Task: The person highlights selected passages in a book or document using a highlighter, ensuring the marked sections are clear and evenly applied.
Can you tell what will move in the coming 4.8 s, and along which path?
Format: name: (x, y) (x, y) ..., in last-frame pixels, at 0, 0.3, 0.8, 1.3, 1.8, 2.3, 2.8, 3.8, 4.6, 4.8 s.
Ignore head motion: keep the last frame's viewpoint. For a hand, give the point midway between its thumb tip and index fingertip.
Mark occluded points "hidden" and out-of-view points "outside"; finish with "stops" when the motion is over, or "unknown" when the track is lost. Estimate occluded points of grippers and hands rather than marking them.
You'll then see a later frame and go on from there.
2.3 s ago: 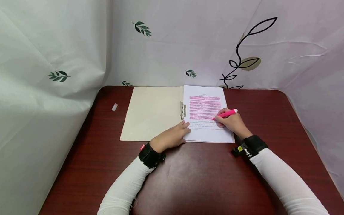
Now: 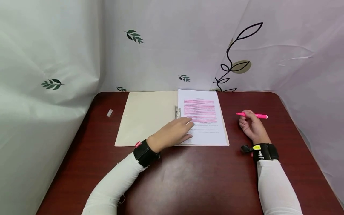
white printed top page with pink highlighting: (201, 116) (201, 116) (201, 116) (201, 116) (201, 116) (201, 117) (201, 117) (201, 116) (201, 110) (199, 106)
left hand: (191, 132) (210, 132) (219, 141) (219, 143) (220, 142) (220, 142) (219, 141) (221, 131) (208, 118) (201, 116)

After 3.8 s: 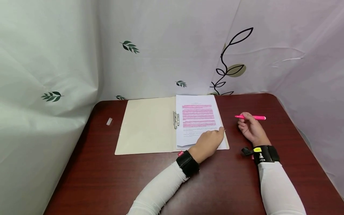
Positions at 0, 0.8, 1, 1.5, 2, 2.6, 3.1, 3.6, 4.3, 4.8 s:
pink highlighter: (252, 117) (252, 117) (252, 117) (252, 118) (252, 118) (252, 118) (251, 117) (251, 117) (241, 116) (231, 119)
white printed top page with pink highlighting: (199, 120) (198, 114) (196, 110) (186, 116) (179, 116) (169, 115) (163, 116) (161, 119) (162, 123) (162, 122)
left hand: (219, 134) (205, 121) (198, 120) (176, 124) (167, 128) (154, 133) (145, 135) (140, 140) (137, 138) (144, 140)
right hand: (243, 115) (244, 115) (244, 115) (244, 115) (244, 115) (243, 115) (243, 115) (242, 115) (230, 116) (219, 118)

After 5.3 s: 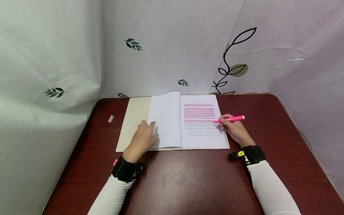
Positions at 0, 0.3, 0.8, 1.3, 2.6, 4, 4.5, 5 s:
pink highlighter: (231, 119) (230, 120) (231, 119) (231, 120) (226, 113) (195, 115) stops
left hand: (153, 129) (175, 120) (178, 127) (174, 130) (172, 133) unknown
right hand: (218, 120) (218, 120) (219, 120) (219, 120) (214, 112) (186, 119) stops

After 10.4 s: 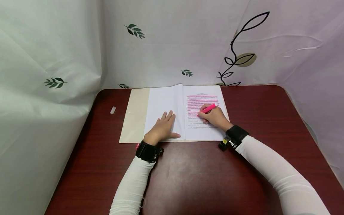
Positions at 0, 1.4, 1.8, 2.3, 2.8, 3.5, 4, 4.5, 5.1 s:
pink highlighter: (207, 109) (211, 110) (213, 109) (215, 110) (217, 110) (218, 110) (220, 110) (221, 110) (224, 110)
right hand: (198, 115) (202, 114) (204, 114) (206, 114) (207, 115) (209, 115) (210, 115) (211, 115) (214, 115)

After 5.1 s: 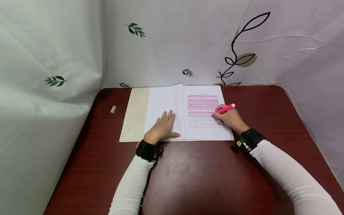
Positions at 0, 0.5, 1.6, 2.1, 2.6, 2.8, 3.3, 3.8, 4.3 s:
pink highlighter: (224, 110) (225, 110) (228, 110) (229, 110) (231, 110) (232, 110) (234, 110) (234, 110) (237, 106)
right hand: (214, 114) (215, 115) (217, 115) (218, 115) (220, 115) (221, 114) (222, 114) (223, 114) (225, 105)

